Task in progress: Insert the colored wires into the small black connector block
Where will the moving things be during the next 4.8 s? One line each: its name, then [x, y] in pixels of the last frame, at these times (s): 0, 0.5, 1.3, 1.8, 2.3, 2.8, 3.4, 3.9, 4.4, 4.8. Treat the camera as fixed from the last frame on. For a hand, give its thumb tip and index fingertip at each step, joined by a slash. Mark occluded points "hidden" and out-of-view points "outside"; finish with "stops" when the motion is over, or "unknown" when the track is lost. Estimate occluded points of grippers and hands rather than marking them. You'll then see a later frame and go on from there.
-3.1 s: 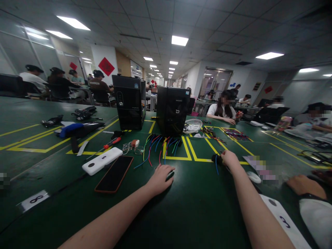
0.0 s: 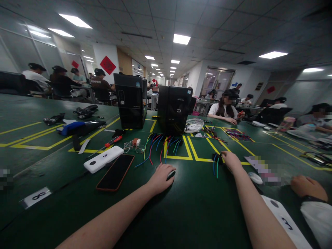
small black connector block: [217, 158] [216, 158] [180, 173] [172, 175] [174, 174] [175, 175] [171, 174] [174, 175] stops
short blue wire: [214, 165] [214, 165] [204, 172] [195, 179] [190, 183] [185, 187] [185, 187] [185, 187] [178, 188] hidden
short green wire: [217, 167] [218, 167] [205, 171] [198, 174] [201, 172] [195, 180] [186, 191] [186, 191] [177, 190] [197, 179]
short red wire: hidden hidden hidden [192, 170] [188, 170] [183, 171] [195, 171] [180, 172] [188, 176] [195, 179]
right hand: [222, 154]/[221, 153] [221, 154]/[218, 154] [188, 174]/[182, 167] [178, 177]/[174, 177] [183, 175]/[179, 172] [186, 171]/[183, 171] [177, 170]/[175, 171] [182, 171]/[181, 172] [183, 189]/[180, 189] [178, 191]/[174, 190]

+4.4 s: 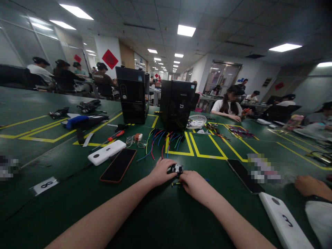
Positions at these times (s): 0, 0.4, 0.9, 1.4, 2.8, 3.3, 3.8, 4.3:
small black connector block: [176, 169] [176, 169] [175, 169] [176, 169] [195, 165] [218, 154] stops
short green wire: [178, 184] [199, 175] [201, 173] hidden hidden hidden hidden hidden
short red wire: [190, 171] [196, 175] hidden hidden hidden hidden hidden hidden
right hand: [185, 184]/[181, 184] [179, 185]/[176, 184] [182, 181]/[179, 182] [178, 190]/[175, 189] [196, 169]/[200, 168] [219, 149]/[222, 154] [221, 147]/[221, 148] [222, 146]/[221, 146]

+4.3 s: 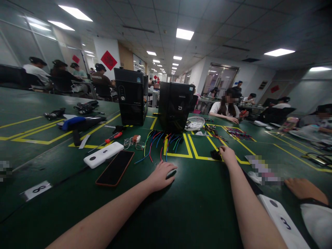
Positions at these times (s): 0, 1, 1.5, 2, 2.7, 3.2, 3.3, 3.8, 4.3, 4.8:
right hand: [220, 148]/[219, 148] [217, 150]/[217, 149] [214, 152]/[213, 152] [221, 147]/[221, 148] [222, 155]/[220, 155] [221, 153]/[219, 152] [220, 153]/[219, 152] [222, 150]/[221, 149] [221, 152]/[221, 152] [218, 154]/[216, 153]

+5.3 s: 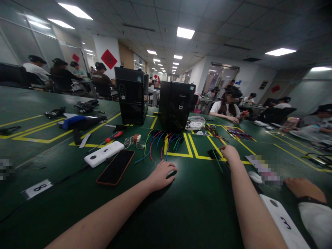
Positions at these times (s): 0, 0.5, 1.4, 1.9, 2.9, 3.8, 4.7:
small black connector block: [214, 154] [213, 154] [172, 171] [171, 169] [172, 171] [173, 169] [178, 173]
short green wire: [218, 162] [218, 162] [203, 177] [197, 169] [178, 190] [175, 190] hidden
short red wire: hidden hidden [199, 170] [191, 165] [197, 168] [174, 183] hidden
left hand: [175, 177]/[179, 172] [175, 177]/[178, 171] [175, 177]/[175, 169] [174, 174]/[173, 167] [175, 178]/[174, 169] [173, 172]/[174, 163] [176, 178]/[180, 164]
right hand: [222, 151]/[219, 151] [218, 152]/[215, 150] [179, 175]/[175, 173] [176, 178]/[173, 177] [178, 169]/[176, 168] [178, 190]/[174, 184] [179, 178]/[182, 172]

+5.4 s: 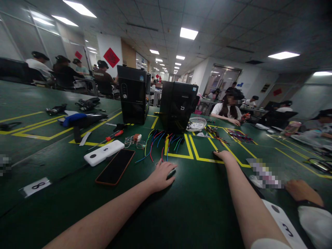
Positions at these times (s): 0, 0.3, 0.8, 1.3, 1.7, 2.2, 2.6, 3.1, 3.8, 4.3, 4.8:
small black connector block: [217, 156] [218, 156] [218, 156] [218, 156] [217, 156] [218, 156] [218, 156] [218, 156] [218, 156] [217, 157] [196, 160]
short green wire: hidden hidden hidden hidden hidden [225, 165] [225, 165] [225, 165] [225, 165] [227, 171] hidden
left hand: [175, 178]/[179, 167] [175, 179]/[179, 171] [175, 178]/[178, 173] [175, 178]/[178, 173] [175, 178]/[178, 173] [175, 179]/[178, 174] [175, 179]/[178, 174] [175, 179]/[178, 173] [175, 179]/[178, 173] [175, 179]/[178, 174] [176, 177]/[178, 166]
right hand: [214, 152]/[220, 156] [223, 149]/[224, 151] [218, 150]/[218, 149] [219, 150]/[219, 149] [217, 151]/[216, 151] [226, 150]/[225, 148] [223, 157]/[220, 154] [226, 154]/[223, 154] [222, 154]/[220, 151] [214, 151]/[219, 156] [198, 163]/[198, 154]

